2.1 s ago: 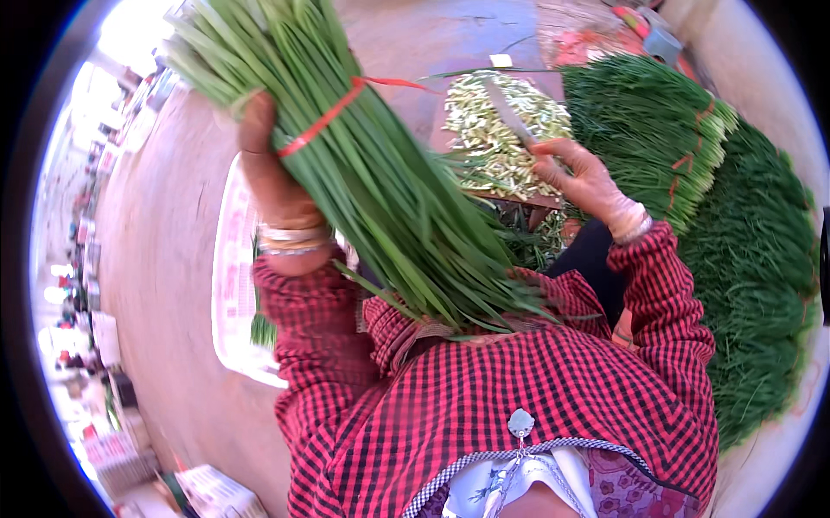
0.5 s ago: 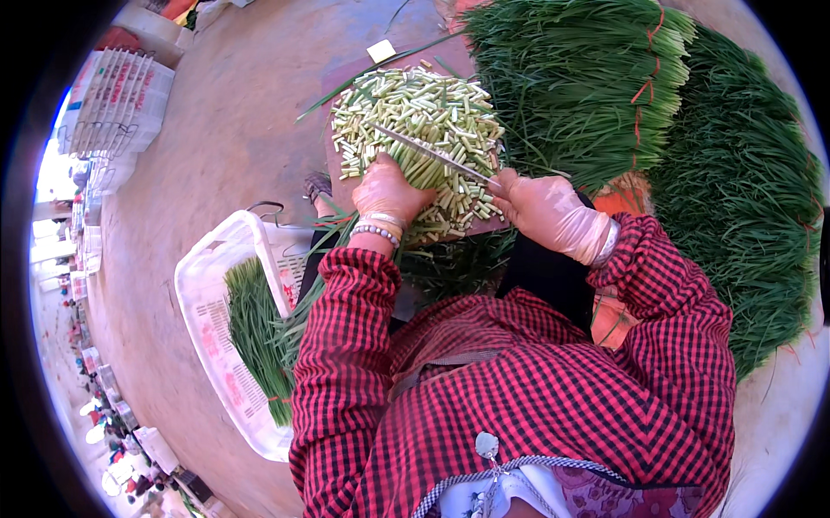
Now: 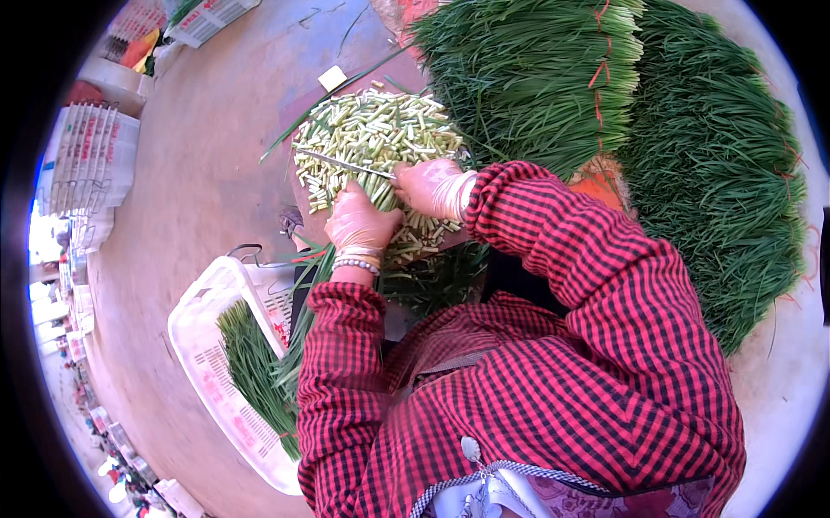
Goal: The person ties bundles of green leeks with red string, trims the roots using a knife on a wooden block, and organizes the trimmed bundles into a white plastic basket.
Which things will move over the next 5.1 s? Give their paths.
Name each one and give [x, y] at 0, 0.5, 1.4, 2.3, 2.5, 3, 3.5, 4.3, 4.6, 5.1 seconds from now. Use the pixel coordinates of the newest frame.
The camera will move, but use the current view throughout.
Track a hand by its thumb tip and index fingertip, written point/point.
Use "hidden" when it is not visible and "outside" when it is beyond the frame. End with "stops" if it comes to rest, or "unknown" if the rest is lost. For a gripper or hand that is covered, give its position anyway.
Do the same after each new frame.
leek bundle tied with red string: [353, 227] [352, 226] [375, 267] [324, 228] [357, 246] [372, 263] [331, 274] [361, 227] [358, 223] [364, 259]
knife with wooden handle: [361, 170] [372, 175] [414, 226] stops
left hand: [397, 215]/[359, 195] [396, 217]/[357, 198] [325, 279]/[362, 257] [315, 265]/[322, 233] [317, 274]/[330, 245] [362, 271]/[358, 246] [296, 282]/[313, 255] [334, 258]/[355, 244] [346, 240]/[336, 220] [298, 272]/[316, 246]
right hand: [404, 191]/[412, 179] [413, 203]/[421, 188] [373, 267]/[360, 269] [313, 210]/[312, 142] [398, 155]/[396, 138] [310, 235]/[327, 237] [406, 177]/[377, 197] [395, 298]/[374, 253] [354, 205]/[353, 161] [432, 186]/[420, 170]

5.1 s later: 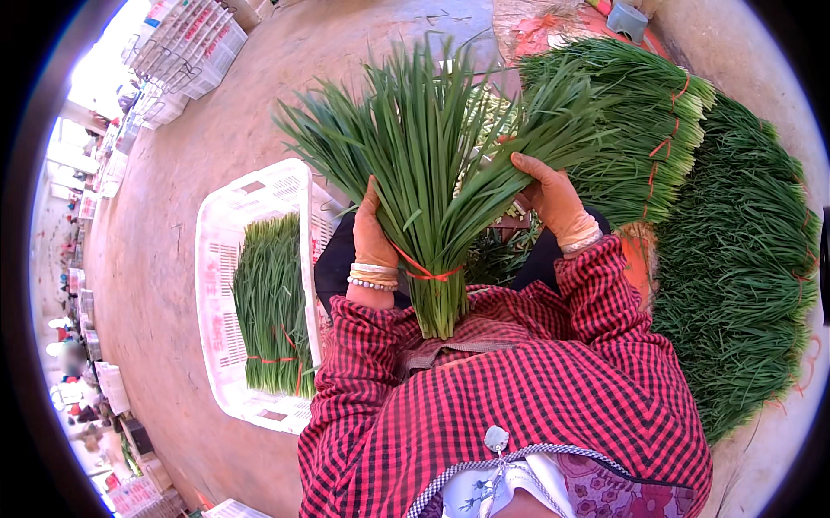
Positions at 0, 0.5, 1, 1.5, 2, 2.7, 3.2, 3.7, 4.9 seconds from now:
leek bundle tied with red string: [434, 194] [436, 192] [443, 189] [441, 187] [434, 189] [418, 184] [461, 157] [409, 126] [393, 308]
left hand: [373, 181]/[395, 171] [389, 180]/[412, 175] [394, 181]/[418, 173] [396, 181]/[418, 170] [396, 181]/[420, 173] [374, 178]/[396, 171] [414, 165]/[418, 158] [392, 164]/[392, 152] [348, 319]/[339, 296]
right hand: [515, 155]/[507, 145] [460, 126]/[452, 109] [435, 112]/[436, 109] [432, 112]/[437, 112] [444, 123]/[437, 119] [539, 65]/[539, 57] [452, 196]/[449, 170] [432, 168]/[424, 139] [419, 197]/[399, 213]

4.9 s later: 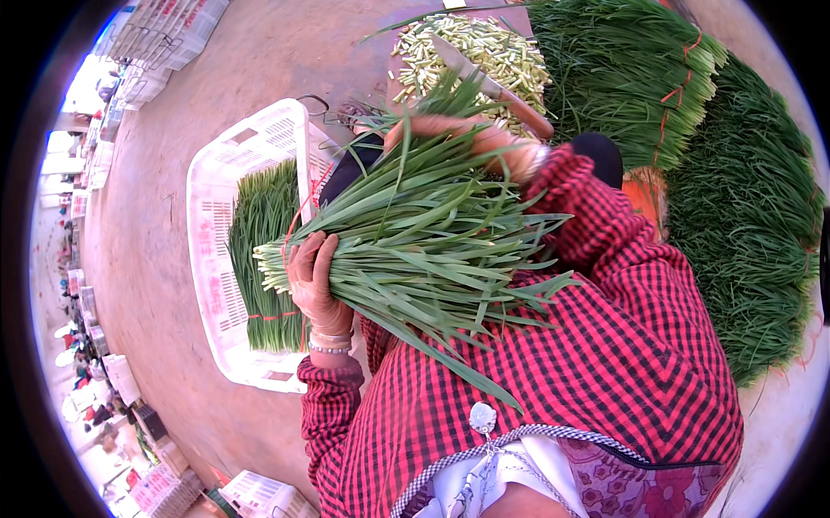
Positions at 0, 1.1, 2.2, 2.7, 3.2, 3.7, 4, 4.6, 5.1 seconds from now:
leek bundle tied with red string: [396, 246] [376, 221] [346, 188] [295, 181] [354, 166] [368, 135] [385, 141] [398, 147] [395, 124]
left hand: [346, 262]/[335, 237] [336, 247]/[343, 203] [305, 237]/[295, 206] [235, 181]/[250, 157] [343, 200]/[290, 163] [340, 128]/[348, 104] [313, 119]/[335, 102] [262, 88]/[268, 77] [429, 131]/[386, 102]
right hand: [421, 119]/[398, 138] [530, 75]/[521, 64] [491, 143]/[488, 128] [380, 173]/[370, 165] [381, 175]/[370, 170] [397, 170]/[381, 107] [418, 168]/[405, 121] [429, 176]/[416, 128] [409, 163]/[415, 88]

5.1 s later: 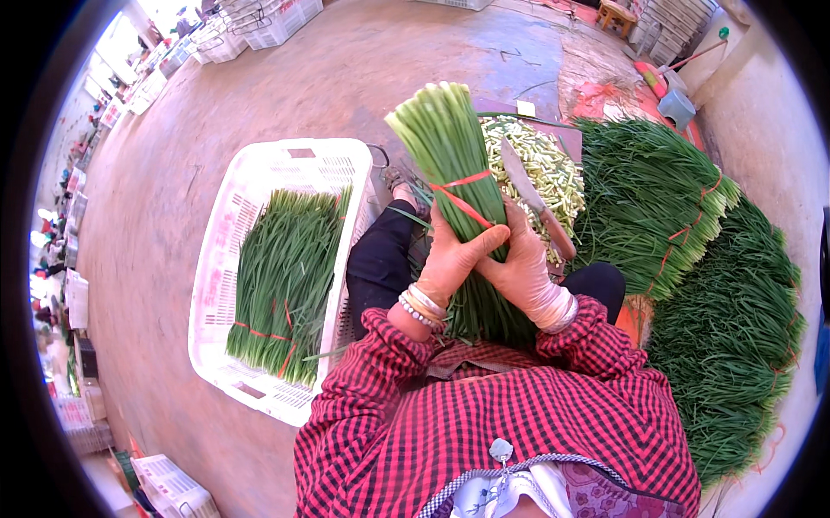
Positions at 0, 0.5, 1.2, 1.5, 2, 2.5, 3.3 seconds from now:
leek bundle tied with red string: [469, 214] [436, 203] [429, 201] [370, 206] [333, 222] [276, 259] [315, 255]
left hand: [498, 232]/[464, 190] [462, 210]/[415, 164] [448, 195]/[395, 158] [294, 180]/[318, 163] [259, 247]/[276, 219] [199, 263]/[210, 245] [330, 251]/[300, 236]
right hand: [470, 251]/[497, 191] [486, 197]/[487, 167] [470, 262]/[475, 260] [539, 231]/[530, 209] [466, 239]/[461, 242] [459, 276]/[463, 271] [605, 244]/[604, 238]

